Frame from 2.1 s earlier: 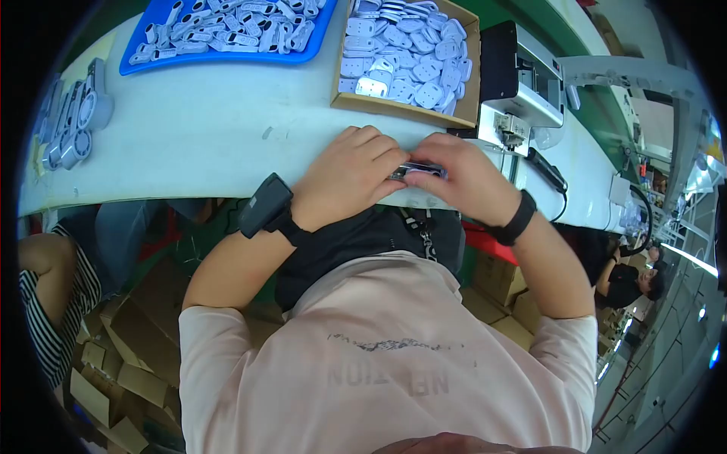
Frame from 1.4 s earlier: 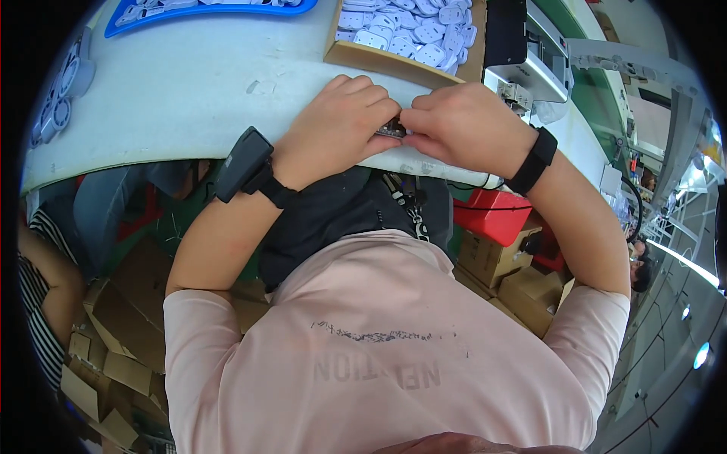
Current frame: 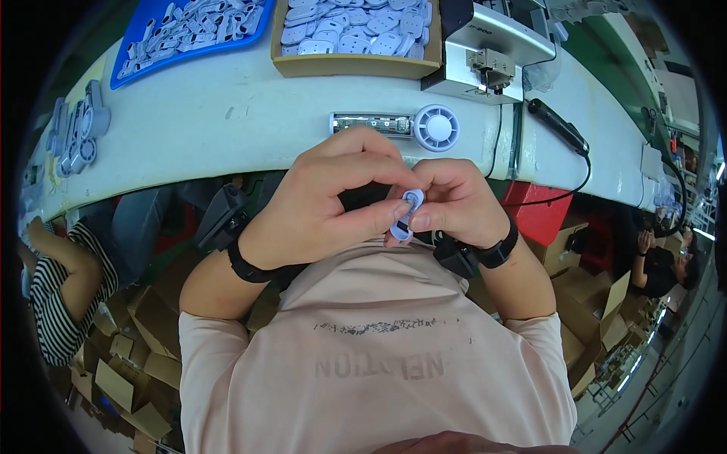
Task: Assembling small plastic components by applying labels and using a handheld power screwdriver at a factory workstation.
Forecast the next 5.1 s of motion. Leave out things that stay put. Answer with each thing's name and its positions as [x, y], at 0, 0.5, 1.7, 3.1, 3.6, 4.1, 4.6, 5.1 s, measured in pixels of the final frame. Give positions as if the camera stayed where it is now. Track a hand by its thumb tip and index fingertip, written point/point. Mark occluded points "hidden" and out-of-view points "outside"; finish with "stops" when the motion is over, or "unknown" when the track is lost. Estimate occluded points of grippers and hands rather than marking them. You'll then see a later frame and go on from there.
lavender handheld fan: [398, 126] [398, 126] [394, 124] [386, 146] [385, 148] [385, 142] [356, 151] [112, 128]
narrow lavender button cover: [407, 215] [438, 155] [388, 127] hidden hidden hidden [335, 157] [113, 143]
left hand: [396, 211]/[411, 186] [340, 171]/[345, 139] [369, 138]/[375, 123] [369, 171]/[382, 128] [370, 168]/[384, 128] [374, 164]/[382, 128] [323, 180]/[321, 147] [117, 143]/[104, 148]
right hand: [414, 223]/[398, 203] [428, 175]/[430, 150] [408, 142]/[405, 123] [397, 169]/[394, 133] [401, 173]/[395, 134] [399, 164]/[394, 132] [467, 156]/[464, 118] [448, 210]/[443, 193]

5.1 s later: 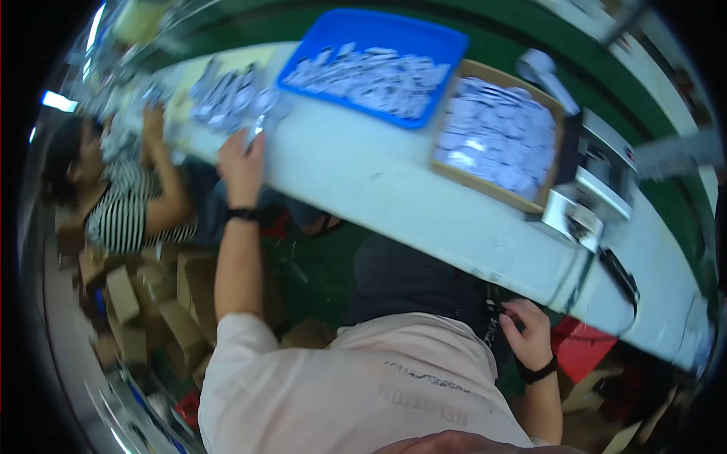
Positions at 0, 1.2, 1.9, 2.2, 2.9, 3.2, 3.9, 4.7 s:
lavender handheld fan: [549, 78] [517, 60] [470, 328] [462, 337] [437, 370] [428, 375] [452, 352] [438, 359]
left hand: [260, 133]/[246, 128] [485, 70]/[494, 36] [447, 344]/[489, 305] [432, 351]/[479, 310] [412, 393]/[447, 359] [405, 392]/[438, 368] [435, 377]/[477, 332] [443, 342]/[447, 341]
right hand: [505, 321]/[507, 306] [501, 294]/[508, 278] [481, 352]/[494, 324] [471, 367]/[469, 332] [449, 396]/[450, 370] [433, 397]/[441, 374] [446, 381]/[444, 354] [444, 373]/[442, 354]

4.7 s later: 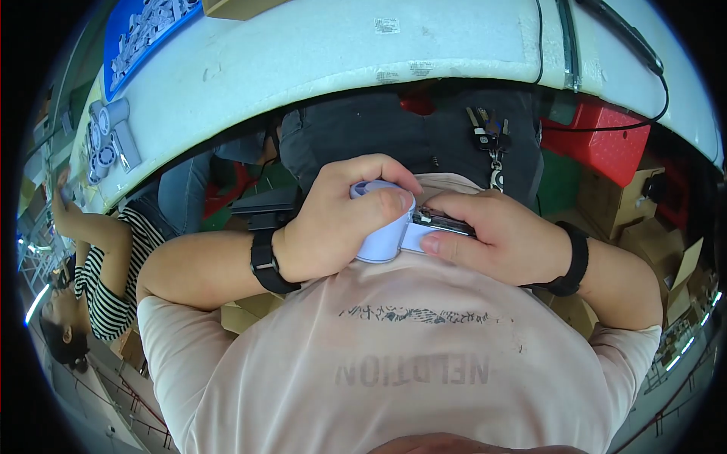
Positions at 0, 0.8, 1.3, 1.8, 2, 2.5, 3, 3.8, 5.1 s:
lavender handheld fan: [411, 229] [400, 107] [421, 27] [387, 24] [381, 25] [375, 29] [381, 23] [363, 19] [395, 5]
lavender end cap: hidden hidden hidden hidden hidden [299, 2] [366, 23] [337, 21] [417, 9]
black power screwdriver: [622, 32] [622, 32] [622, 32] [622, 32] [622, 32] [622, 32] [622, 32] [622, 32] [649, 28]
left hand: [401, 203]/[416, 195] [378, 147]/[384, 67] [371, 64]/[360, 10] outside outside [323, 7]/outside [360, 66]/[383, 11] [356, 55]/[355, 18] [425, 43]/[423, 6]
right hand: [427, 249]/[416, 219] [472, 110]/[457, 60] [452, 60]/[443, 1] [400, 59]/[398, 3] [392, 57]/[391, 5] [388, 62]/[382, 7] [389, 63]/[380, 5] [645, 66]/[616, 61] unknown

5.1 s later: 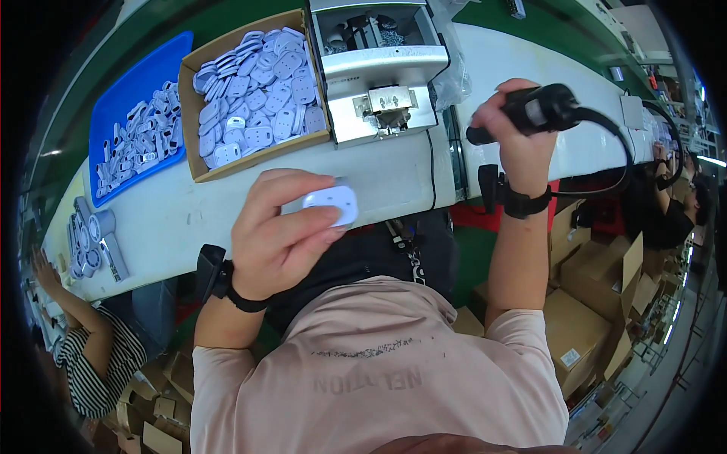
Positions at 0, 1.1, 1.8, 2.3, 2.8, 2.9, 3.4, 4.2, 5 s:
lavender handheld fan: [318, 205] [340, 207] [350, 207] [345, 206] [350, 204] [351, 204] [355, 199] [340, 202] [356, 205]
lavender end cap: [331, 207] [357, 199] [366, 203] [357, 201] [365, 198] [365, 196] [369, 189] [351, 197] [367, 199]
black power screwdriver: [525, 115] [275, 341] [255, 277] [435, 61] [432, 312] [381, 309] [342, 264] [379, 63] [374, 308]
left hand: [338, 226]/[333, 210] [369, 213]/[362, 177] [378, 214]/[369, 184] [371, 220]/[356, 185] [376, 216]/[368, 187] [378, 217]/[369, 190] [383, 215]/[374, 193] [364, 216]/[355, 181] [376, 214]/[379, 185]
right hand: [482, 119]/[495, 91] [628, 371]/[665, 131] [548, 364]/[581, 142] [420, 62]/[431, 31] [638, 390]/[694, 242] [623, 386]/[669, 212] [600, 380]/[582, 116] [442, 63]/[454, 24] [605, 315]/[603, 126]

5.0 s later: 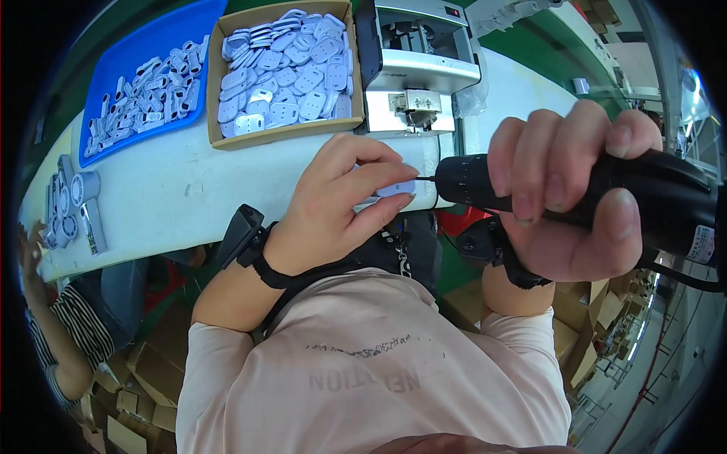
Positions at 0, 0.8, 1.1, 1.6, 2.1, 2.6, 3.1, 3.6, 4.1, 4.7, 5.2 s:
lavender handheld fan: [383, 190] [383, 187] [291, 173] [322, 174] stops
black power screwdriver: [574, 195] [566, 145] [500, 129] stops
lavender handheld fan: hidden outside outside outside outside [195, 211] [179, 246] [338, 258] [458, 198] [458, 189] [452, 191]
lavender end cap: hidden hidden hidden hidden hidden hidden hidden [411, 147] [463, 192] [464, 186] [460, 180]
left hand: [399, 201]/[410, 173] [390, 207]/[415, 161] [361, 205]/[385, 168] outside outside [181, 214]/[162, 143] [223, 224]/[205, 191] [353, 262]/[359, 227] [445, 212]/[452, 175] [436, 205]/[449, 152] [441, 200]/[463, 161]
right hand: [627, 240]/[627, 139] [581, 130]/[562, 120] [501, 112]/[501, 114] [528, 132]/[522, 124] [519, 126]/[513, 119] [514, 141]/[515, 127] [321, 91]/[323, 80] [410, 161]/[420, 141] [468, 212]/[476, 201] [466, 203]/[474, 180] [455, 208]/[471, 183]

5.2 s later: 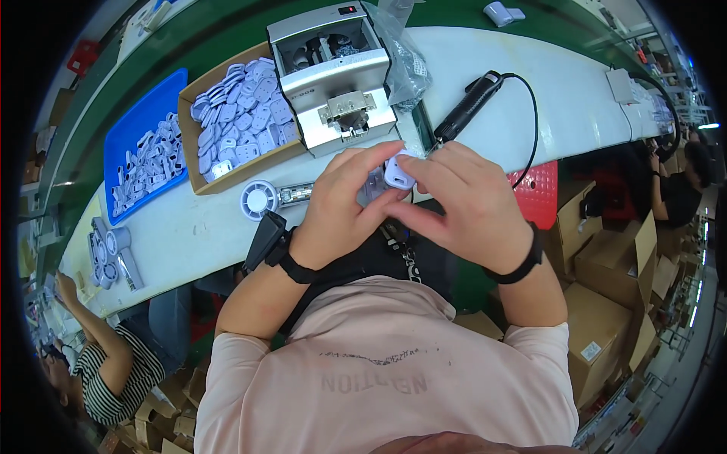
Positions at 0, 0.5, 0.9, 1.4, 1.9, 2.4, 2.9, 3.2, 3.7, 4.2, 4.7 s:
black power screwdriver: [467, 107] [467, 107] [467, 107] [480, 102] [477, 103] [415, 66] [395, 142] [384, 144] [336, 137] [392, 42] [439, 71]
lavender handheld fan: [379, 184] [382, 187] [387, 182] [383, 192] [368, 204] [360, 208] [369, 197] [373, 195] [376, 193] [370, 204] [366, 206]
lavender end cap: [401, 170] [402, 178] [405, 178] [392, 200] [385, 203] [378, 205] [389, 192] [392, 189] [395, 185] [388, 200] [385, 201]
left hand: [401, 195]/[403, 149] [400, 201]/[395, 149] [403, 204]/[403, 156] [395, 220]/[394, 181] [387, 220]/[382, 182] [383, 221]/[373, 186] [390, 212]/[384, 173] [394, 209]/[387, 171] [398, 205]/[391, 168] [390, 220]/[379, 182] [387, 222]/[378, 185]
right hand: [408, 200]/[409, 170] [412, 197]/[408, 173] [423, 190]/[417, 170] [474, 95]/[478, 103] [454, 111]/[458, 87] [355, 102]/[359, 58] [564, 232]/[533, 44] [539, 200]/[500, 40] [429, 166]/[418, 18] [365, 58]/[372, 13] [374, 91]/[389, 39]

